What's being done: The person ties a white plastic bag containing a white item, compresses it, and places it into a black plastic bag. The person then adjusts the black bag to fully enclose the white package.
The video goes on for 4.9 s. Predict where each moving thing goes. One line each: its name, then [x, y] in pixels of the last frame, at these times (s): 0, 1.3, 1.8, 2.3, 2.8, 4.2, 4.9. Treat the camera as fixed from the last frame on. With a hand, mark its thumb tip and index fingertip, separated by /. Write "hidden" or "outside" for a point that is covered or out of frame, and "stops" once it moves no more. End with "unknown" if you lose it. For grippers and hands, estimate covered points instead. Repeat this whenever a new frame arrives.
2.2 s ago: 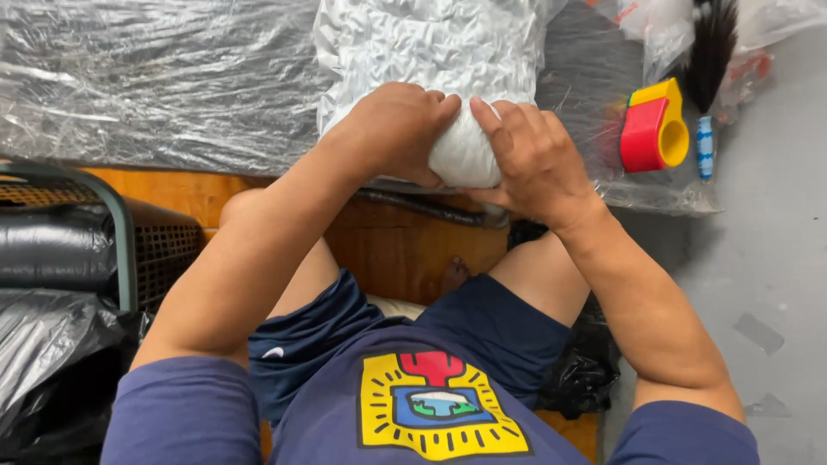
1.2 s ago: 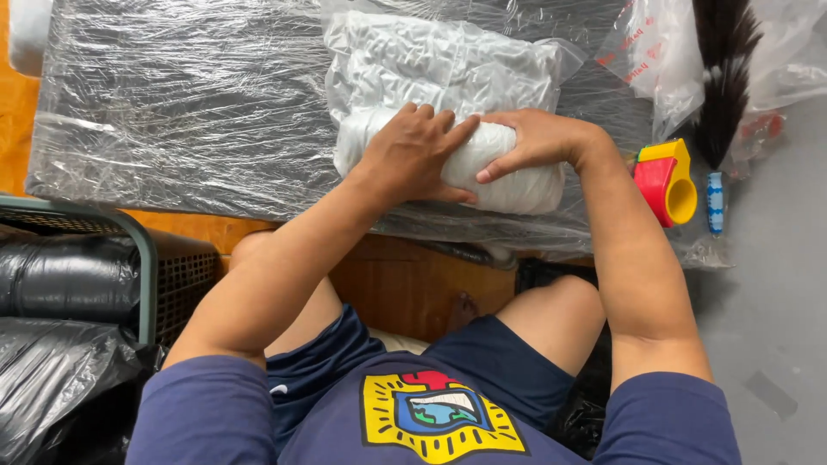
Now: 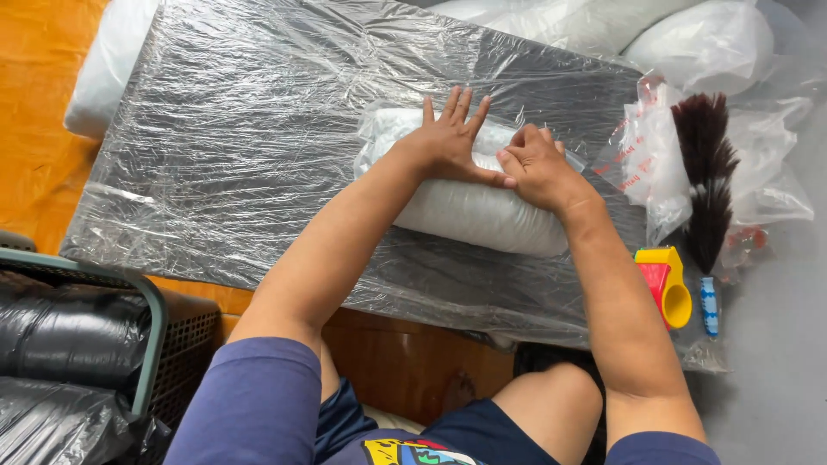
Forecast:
white item wrapped in white plastic bag: [472, 187] [468, 194] [476, 236] [483, 250] [482, 245] [490, 232] [491, 251]
left hand: [509, 184]/[488, 95] [504, 191]/[478, 121] [456, 301]/[465, 221] [446, 297]/[461, 249] [450, 283]/[479, 221] [474, 257]/[504, 238] [470, 267]/[502, 256]
right hand: [499, 150]/[510, 166] [493, 153]/[512, 174] [480, 257]/[503, 228] [465, 303]/[497, 220] [486, 297]/[503, 223] [476, 274]/[510, 230] [633, 288]/[658, 287]

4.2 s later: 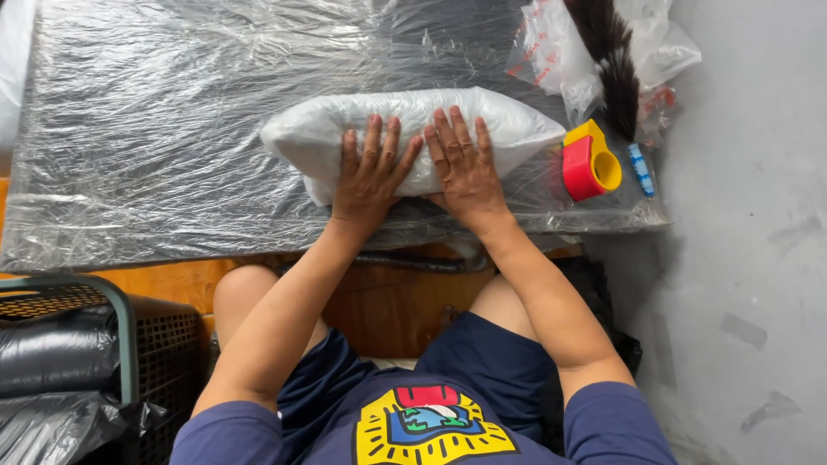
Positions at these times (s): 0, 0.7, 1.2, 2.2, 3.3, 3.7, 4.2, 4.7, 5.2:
white item wrapped in white plastic bag: [411, 139] [412, 150] [414, 152] [395, 156] [423, 148] [407, 123] [428, 136] [427, 148] [429, 176]
red and yellow tape dispenser: [589, 163] [589, 160] [675, 78] [409, 84] [405, 101] [395, 138] [421, 242] [440, 296] [436, 299]
left hand: [405, 169]/[423, 138] [400, 174]/[422, 150] [401, 170]/[421, 153] [398, 169]/[418, 149] [406, 158]/[401, 128] [408, 164]/[396, 116] [413, 195]/[402, 112] [412, 202]/[405, 137] [400, 193]/[410, 164]
right hand: [415, 190]/[425, 127] [573, 179]/[594, 172] [681, 87]/[691, 89] [419, 43]/[406, 52] [404, 60]/[414, 70] [403, 130]/[413, 130] [432, 270]/[446, 247] [450, 333]/[456, 307] [441, 332]/[448, 313]

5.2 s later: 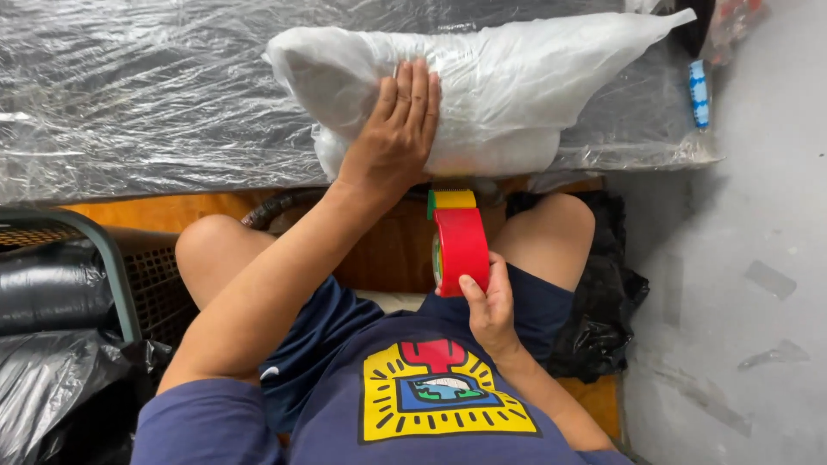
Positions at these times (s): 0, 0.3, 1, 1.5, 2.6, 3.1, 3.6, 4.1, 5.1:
white item wrapped in white plastic bag: [459, 98] [459, 111] [454, 107] [460, 111] [453, 105] [428, 124] [402, 131] [382, 94] [405, 87]
red and yellow tape dispenser: [459, 245] [455, 249] [636, 190] [641, 83] [645, 100] stops
left hand: [423, 119]/[437, 81] [441, 197]/[437, 100] [442, 187]/[433, 93] [442, 187]/[435, 94] [418, 170]/[453, 81] [346, 154]/[305, 104] [370, 110]/[306, 119] [342, 59]/[294, 85] [403, 41]/[318, 47]
right hand: [464, 281]/[469, 258] [457, 284]/[462, 263] [615, 220]/[646, 204] [624, 104]/[668, 66] [441, 53]/[457, 36] [403, 76]/[452, 71] [348, 76]/[411, 74] [405, 40]/[447, 37] [372, 46]/[438, 33]

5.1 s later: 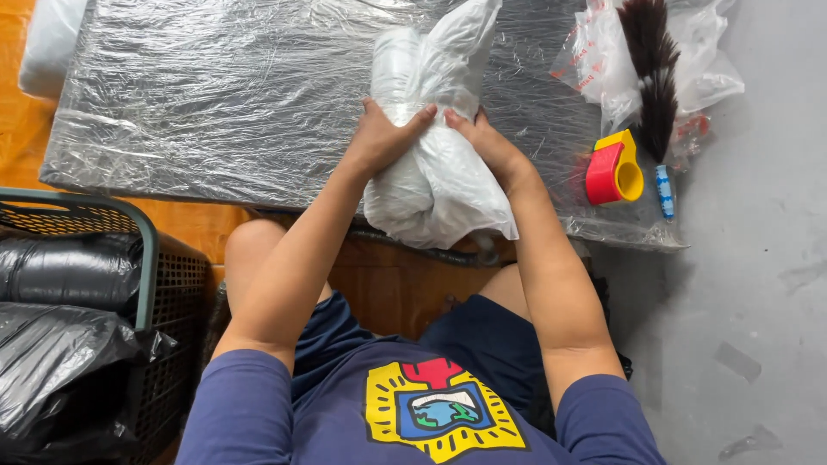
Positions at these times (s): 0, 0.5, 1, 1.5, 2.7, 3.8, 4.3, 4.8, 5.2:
white item wrapped in white plastic bag: [433, 136] [435, 144] [427, 163] [436, 162] [439, 145] [439, 145] [439, 145] [439, 145] [447, 143]
black plastic bag: hidden [615, 343] [615, 343] [570, 378] [718, 165] [290, 9] outside outside [351, 14]
left hand: [436, 103]/[367, 104] [425, 99]/[363, 93] [448, 156]/[388, 91] [446, 147]/[382, 91] [410, 70]/[411, 64] [358, 17]/[369, 29] [354, 14]/outside [316, 8]/outside [308, 14]/outside
right hand: [420, 96]/[462, 103] [501, 152]/[503, 142] [458, 192]/[489, 169] [586, 351]/[612, 348] [754, 196]/[772, 185] [401, 0]/outside outside outside [462, 112]/[483, 106]

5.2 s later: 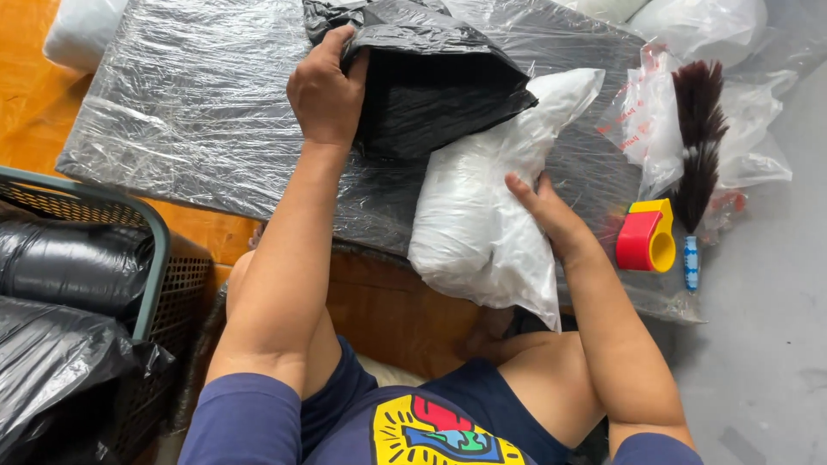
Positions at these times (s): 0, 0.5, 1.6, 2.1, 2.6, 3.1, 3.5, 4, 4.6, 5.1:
white item wrapped in white plastic bag: [488, 200] [592, 228] [447, 242] [456, 225] [443, 204] [476, 191] [477, 211] [475, 232] [469, 241] [487, 232]
black plastic bag: [426, 75] [432, 78] [406, 76] [416, 68] [441, 56] [592, 52] [576, 59] [545, 82] [526, 100] [513, 87]
left hand: [367, 46]/[354, 29] [385, 56]/[370, 42] [373, 117]/[390, 86] [374, 163]/[357, 143] [374, 100]/[372, 99] [470, 132]/[437, 32] [461, 165]/[433, 46] [438, 209]/[430, 101] [451, 208]/[417, 121] [464, 147]/[412, 146]
right hand: [511, 174]/[528, 161] [580, 226]/[566, 199] [492, 238]/[456, 206] [494, 210]/[473, 198] [469, 207]/[478, 161] [497, 191]/[534, 136] [537, 203]/[561, 148] [500, 214]/[525, 163] [494, 215]/[512, 166] [540, 143]/[519, 143]

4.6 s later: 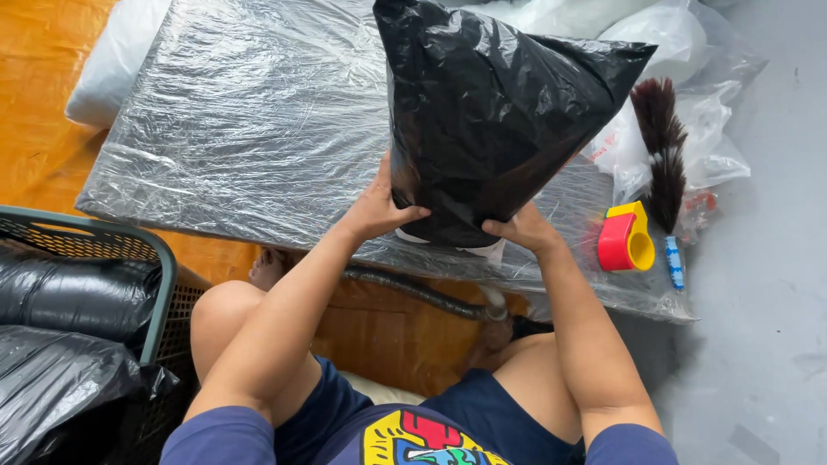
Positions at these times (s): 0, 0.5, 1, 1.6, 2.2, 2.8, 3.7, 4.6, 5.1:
white item wrapped in white plastic bag: [452, 248] [467, 236] [456, 213] [462, 229] [462, 223] [456, 194] [456, 199] [465, 220] [444, 215]
black plastic bag: [491, 119] [477, 107] [471, 123] [476, 130] [473, 123] [463, 118] [462, 121] [464, 172] [468, 192]
left hand: [432, 217]/[397, 144] [437, 160]/[395, 168] [463, 204]/[395, 168] [455, 207]/[425, 171] [486, 270]/[430, 169] [452, 211]/[416, 149] [458, 207]/[419, 165] [466, 184]/[431, 162] [457, 182]/[425, 179]
right hand: [474, 223]/[489, 180] [505, 152]/[491, 157] [496, 173]/[497, 183] [482, 202]/[524, 184] [481, 194]/[509, 190] [475, 192]/[508, 160] [462, 208]/[492, 174] [607, 307]/[616, 283] [543, 434]/[549, 447]

